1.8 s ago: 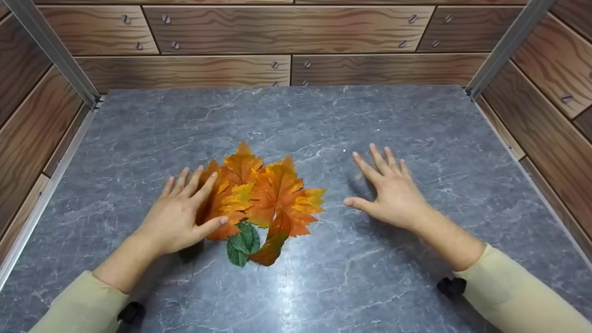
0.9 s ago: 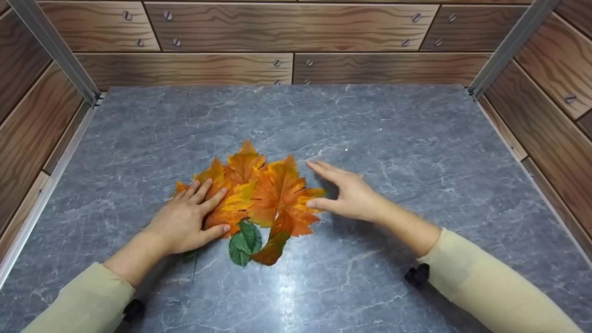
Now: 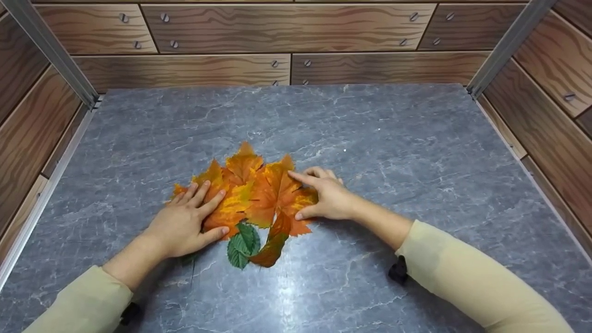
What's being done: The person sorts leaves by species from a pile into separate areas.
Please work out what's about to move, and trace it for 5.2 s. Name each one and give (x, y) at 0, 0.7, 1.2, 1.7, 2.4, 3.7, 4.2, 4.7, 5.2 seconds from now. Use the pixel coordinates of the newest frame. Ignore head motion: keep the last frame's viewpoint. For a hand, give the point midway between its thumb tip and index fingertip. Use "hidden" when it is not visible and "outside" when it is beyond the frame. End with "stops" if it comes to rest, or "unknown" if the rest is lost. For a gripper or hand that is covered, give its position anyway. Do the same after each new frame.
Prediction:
orange maple leaf: (280, 196) (280, 193) (280, 190) (285, 185) (296, 170) (364, 111) (388, 113) (393, 124) (386, 125)
right hand: (300, 197) (302, 193) (304, 190) (305, 185) (315, 168) (385, 112) (406, 114) (417, 122) (409, 123)

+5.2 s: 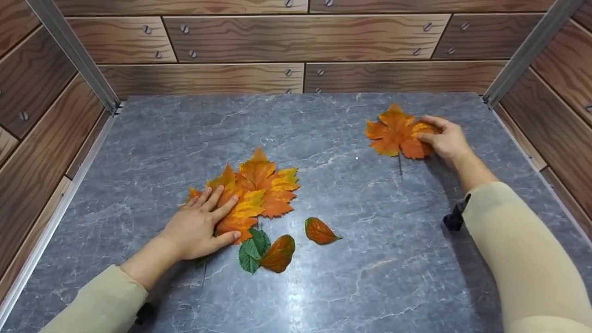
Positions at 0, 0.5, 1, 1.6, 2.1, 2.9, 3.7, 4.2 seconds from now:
right hand: (423, 132) (419, 132) (422, 132) (435, 126) (383, 123) (307, 159) (293, 177) (292, 177)

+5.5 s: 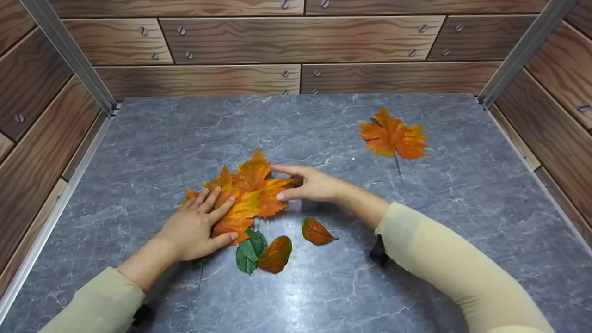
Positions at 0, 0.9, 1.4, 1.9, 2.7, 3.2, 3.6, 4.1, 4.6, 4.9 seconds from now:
orange maple leaf: (262, 185) (260, 184) (261, 183) (266, 169) (307, 122) (334, 121) (337, 126) (336, 132) (332, 134) (330, 136)
right hand: (283, 185) (276, 192) (277, 191) (286, 176) (325, 130) (350, 128) (356, 132) (357, 137) (354, 139) (353, 141)

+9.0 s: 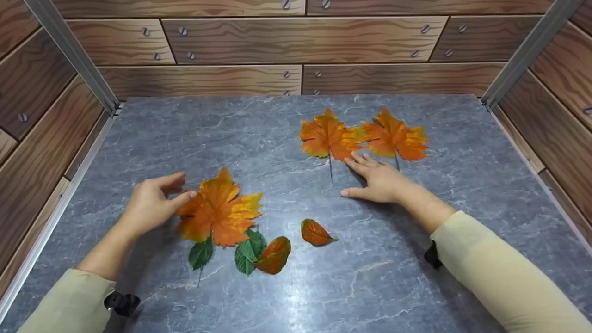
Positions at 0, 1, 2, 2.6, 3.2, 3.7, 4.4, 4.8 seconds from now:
orange maple leaf: (218, 209) (221, 209) (219, 201) (217, 189) (233, 158) (255, 130) (265, 136) (268, 141)
left hand: (204, 186) (218, 208) (215, 215) (209, 180) (227, 167) (250, 142) (265, 145) (266, 148)

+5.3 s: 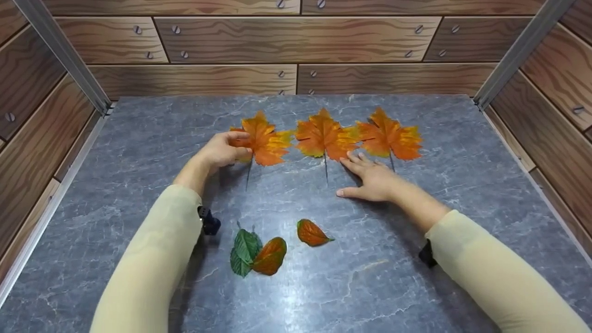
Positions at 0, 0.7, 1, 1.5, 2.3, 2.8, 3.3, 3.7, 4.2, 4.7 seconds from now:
small green leaf: (191, 243) (191, 243) (191, 243) (191, 243) (192, 236) (205, 218) (214, 204) (210, 201) (207, 197) (204, 197)
left hand: (261, 149) (226, 165) (211, 199) (206, 227) (209, 235) (218, 215) (226, 205) (222, 202) (219, 199) (217, 199)

